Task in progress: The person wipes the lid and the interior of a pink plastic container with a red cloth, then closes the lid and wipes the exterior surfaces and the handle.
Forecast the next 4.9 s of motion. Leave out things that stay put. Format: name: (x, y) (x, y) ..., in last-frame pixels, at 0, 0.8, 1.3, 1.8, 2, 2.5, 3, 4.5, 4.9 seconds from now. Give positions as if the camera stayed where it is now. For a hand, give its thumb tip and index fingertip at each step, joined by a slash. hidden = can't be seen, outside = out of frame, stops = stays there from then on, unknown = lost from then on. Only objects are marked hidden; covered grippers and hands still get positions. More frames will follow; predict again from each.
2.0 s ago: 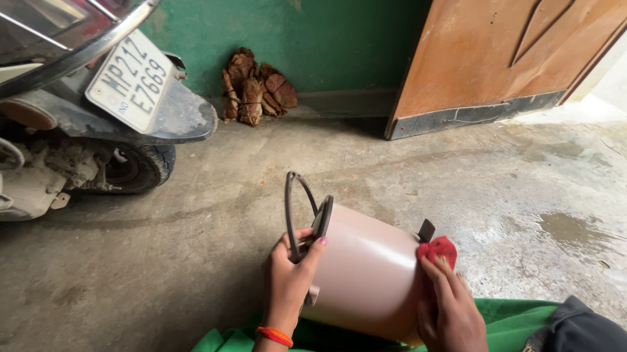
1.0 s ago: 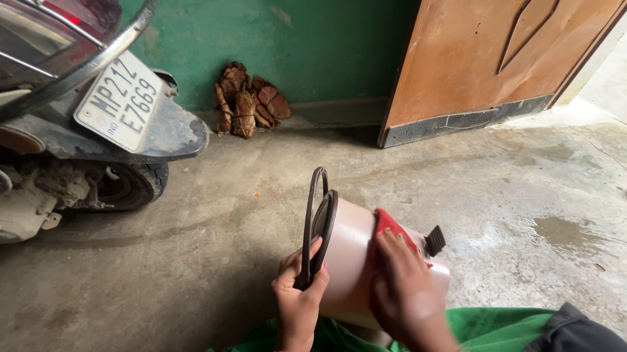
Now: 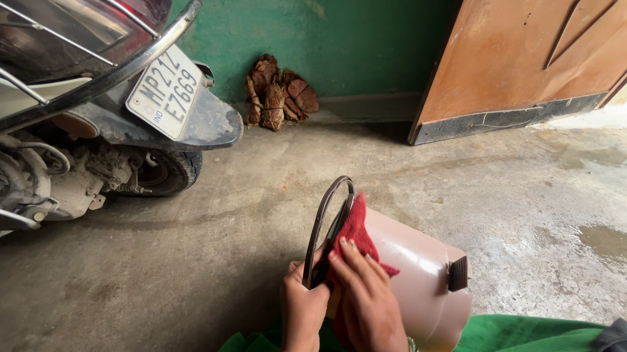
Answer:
red cloth: (357, 240) (361, 219) (370, 230) (373, 226) (375, 237) (403, 260) (389, 232) (455, 303) (423, 254)
left hand: (327, 279)/(326, 248) (332, 278)/(332, 247) (335, 284)/(335, 244) (332, 283)/(332, 248) (331, 281)/(332, 247) (335, 283)/(336, 248) (332, 281)/(334, 250) (362, 265)/(327, 238) (356, 264)/(341, 244)
right hand: (348, 284)/(340, 250) (359, 265)/(342, 224) (373, 225)/(356, 196) (368, 246)/(359, 202) (360, 297)/(352, 251) (395, 253)/(392, 209) (372, 286)/(369, 236) (459, 291)/(464, 252) (428, 273)/(434, 234)

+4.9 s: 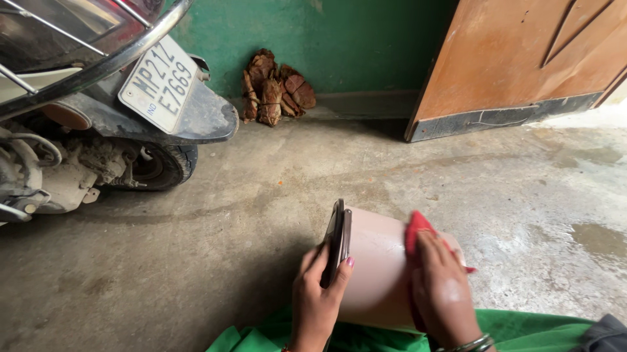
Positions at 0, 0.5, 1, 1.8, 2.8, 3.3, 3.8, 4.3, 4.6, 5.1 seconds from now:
red cloth: (416, 249) (363, 228) (387, 237) (368, 229) (375, 231) (437, 259) (388, 243) (353, 241) (364, 238) (356, 232)
left hand: (350, 259)/(335, 239) (347, 256)/(337, 238) (349, 258)/(339, 239) (350, 255)/(338, 234) (355, 261)/(340, 234) (355, 258)/(344, 232) (355, 259)/(338, 230) (354, 261)/(339, 231) (356, 258)/(338, 235) (353, 256)/(345, 230)
right hand: (421, 268)/(427, 230) (366, 265)/(351, 228) (395, 250)/(381, 221) (370, 252)/(361, 215) (365, 278)/(365, 238) (453, 274)/(446, 237) (397, 240)/(385, 215) (379, 287)/(355, 247) (368, 232)/(351, 204) (372, 272)/(354, 229)

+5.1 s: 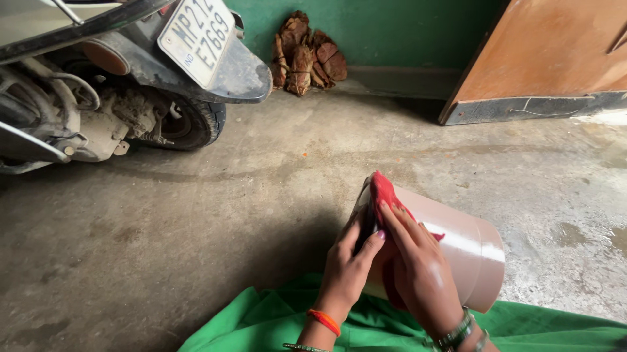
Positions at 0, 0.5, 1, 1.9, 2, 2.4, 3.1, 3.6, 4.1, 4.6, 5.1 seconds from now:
pink plastic pedal bin: (427, 248) (425, 249) (436, 259) (437, 271) (438, 270) (441, 266) (440, 258) (439, 260) (439, 256) stops
red cloth: (387, 207) (394, 214) (411, 207) (493, 285) (490, 282) (435, 237) (411, 206) (405, 210) (408, 206) (403, 199) (406, 211)
left hand: (380, 232)/(373, 206) (376, 228)/(367, 204) (373, 239)/(366, 215) (391, 251)/(378, 221) (390, 254)/(378, 229) (390, 258)/(378, 231) (399, 252)/(383, 219) (396, 254)/(377, 214) stops
right hand: (398, 251)/(386, 203) (394, 209)/(393, 185) (412, 268)/(411, 218) (507, 283)/(515, 257) (499, 279)/(506, 251) (434, 215)/(438, 221) (411, 189)/(411, 188) (418, 235)/(402, 214) (417, 205)/(403, 196) (417, 204)/(404, 190) (407, 248)/(399, 222)

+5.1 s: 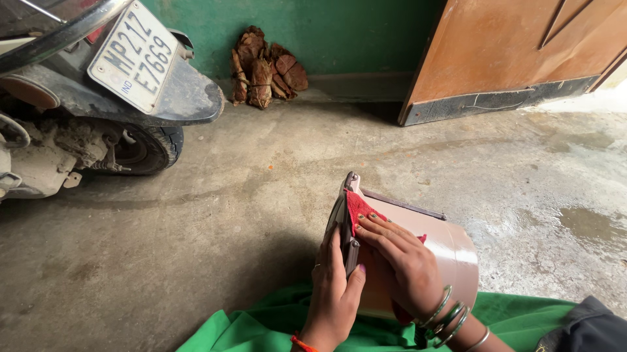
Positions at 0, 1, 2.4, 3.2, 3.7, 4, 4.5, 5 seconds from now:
red cloth: (365, 217) (422, 240) (371, 209) (402, 222) (440, 248) (415, 226) (432, 251) (388, 219)
left hand: (360, 265)/(338, 226) (361, 271)/(339, 224) (366, 276)/(343, 228) (369, 274)/(344, 228) (371, 275)/(345, 228) (371, 276)/(344, 229) (373, 275)/(347, 228) (369, 271)/(343, 226)
right hand: (370, 253)/(359, 229) (423, 234)/(421, 214) (375, 243)/(364, 206) (404, 232)/(400, 208) (445, 212)/(439, 208) (420, 231)/(413, 208) (442, 233)/(438, 213) (393, 256)/(388, 221)

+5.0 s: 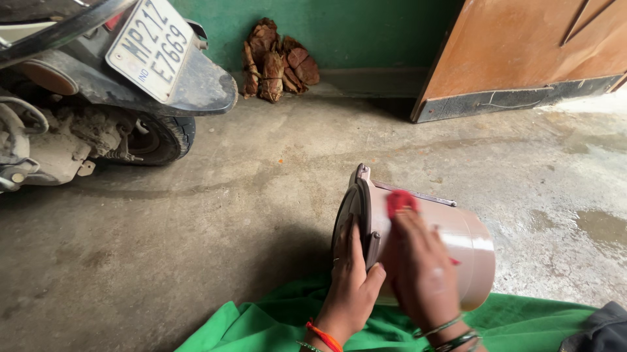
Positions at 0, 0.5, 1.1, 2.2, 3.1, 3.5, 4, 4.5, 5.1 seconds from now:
red cloth: (401, 213) (462, 251) (388, 210) (433, 229) (423, 246) (476, 255) (455, 251) (407, 248) (465, 258)
right hand: (404, 251)/(401, 215) (472, 224)/(464, 210) (400, 249)/(392, 210) (421, 275)/(443, 232) (438, 290)/(429, 244) (476, 290)/(479, 248) (463, 287)/(460, 240) (410, 313)/(409, 260) (447, 307)/(461, 257)

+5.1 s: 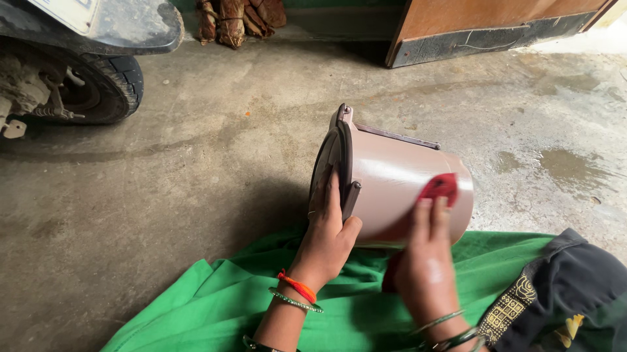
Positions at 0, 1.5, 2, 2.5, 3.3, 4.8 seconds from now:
pink plastic pedal bin: (392, 186) (393, 187) (394, 187) (395, 189) (393, 189) (393, 199)
red cloth: (435, 198) (442, 192) (454, 189) (386, 185) (374, 190) (449, 202)
left hand: (351, 216)/(333, 167) (353, 218)/(331, 171) (355, 222)/(334, 170) (354, 224)/(333, 175) (354, 221)/(334, 172) (366, 210)/(326, 163)
right hand: (417, 248)/(431, 198) (432, 243)/(435, 200) (454, 225)/(449, 187) (395, 246)/(384, 205) (382, 251)/(368, 213) (457, 233)/(445, 191)

